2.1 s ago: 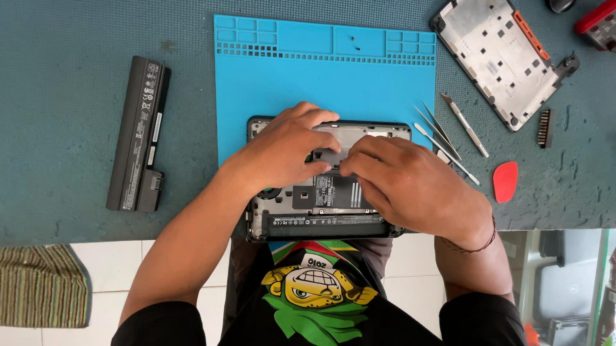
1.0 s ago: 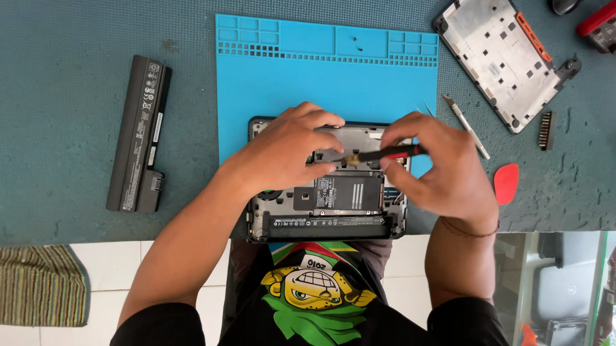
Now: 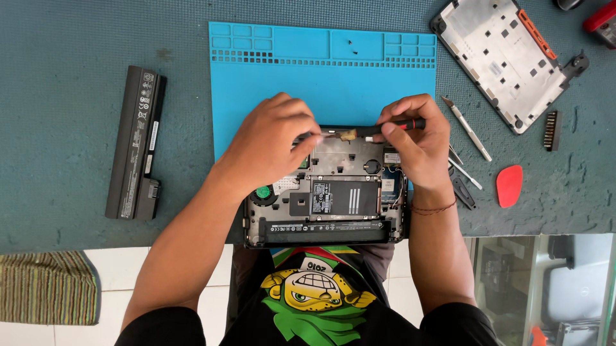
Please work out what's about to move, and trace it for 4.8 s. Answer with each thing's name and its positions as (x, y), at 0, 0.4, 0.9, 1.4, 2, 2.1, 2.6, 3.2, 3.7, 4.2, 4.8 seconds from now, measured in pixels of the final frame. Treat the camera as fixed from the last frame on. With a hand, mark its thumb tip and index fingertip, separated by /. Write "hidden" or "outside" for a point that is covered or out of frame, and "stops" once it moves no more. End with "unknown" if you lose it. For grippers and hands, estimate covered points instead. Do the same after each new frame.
black and red precision screwdriver: (373, 130) (372, 130) (372, 129) (369, 131) (368, 122) (376, 124) (382, 130) (383, 130) (378, 127) (379, 131) (362, 174)
left hand: (318, 139)/(315, 139) (328, 137)/(329, 141) (332, 131)/(331, 139) (340, 131)/(342, 139) (342, 129)/(343, 137) (346, 134)/(346, 139) (332, 126)/(330, 112) (336, 126)/(333, 114) (329, 122)/(331, 119) (331, 143)/(335, 119) (320, 177)/(328, 148)
right hand: (387, 124)/(398, 114) (383, 123)/(394, 119) (385, 124)/(393, 124) (375, 128)/(382, 130) (382, 123)/(390, 128) (395, 122)/(403, 127) (417, 128)/(416, 129) (410, 132)/(412, 131) (391, 129)/(396, 125) (398, 129)/(401, 125) (365, 173)/(372, 170)

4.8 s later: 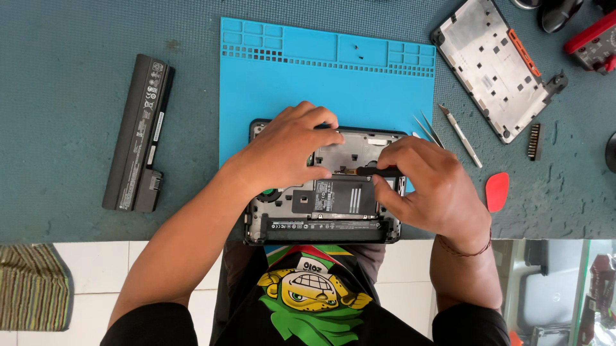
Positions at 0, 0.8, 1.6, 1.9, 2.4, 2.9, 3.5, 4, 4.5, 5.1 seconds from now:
black and red precision screwdriver: (372, 171) (353, 173) (349, 174) (344, 175) (351, 173) (353, 173) (354, 172) (355, 171) (356, 170) (349, 176)
right hand: (374, 170)/(381, 168) (350, 171)/(356, 170) (350, 166)/(356, 170) (347, 181)/(355, 177) (341, 181)/(362, 164) (350, 185)/(353, 162) (344, 174)/(366, 165) (341, 172)/(376, 170) (350, 171)/(367, 162) (348, 184)/(363, 172)

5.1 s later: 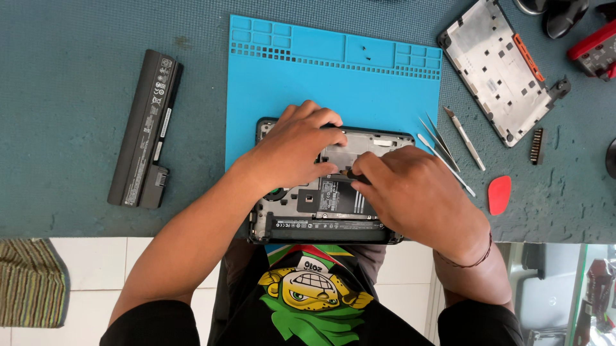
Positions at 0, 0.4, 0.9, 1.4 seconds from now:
black and red precision screwdriver: (356, 175) (359, 175) (404, 112) (408, 71)
left hand: (334, 169)/(341, 148) (334, 167)/(340, 148) (334, 169)/(341, 144) (340, 132)/(338, 118)
right hand: (355, 183)/(370, 172) (355, 181)/(373, 170) (411, 114)/(421, 109) (421, 73)/(424, 73)

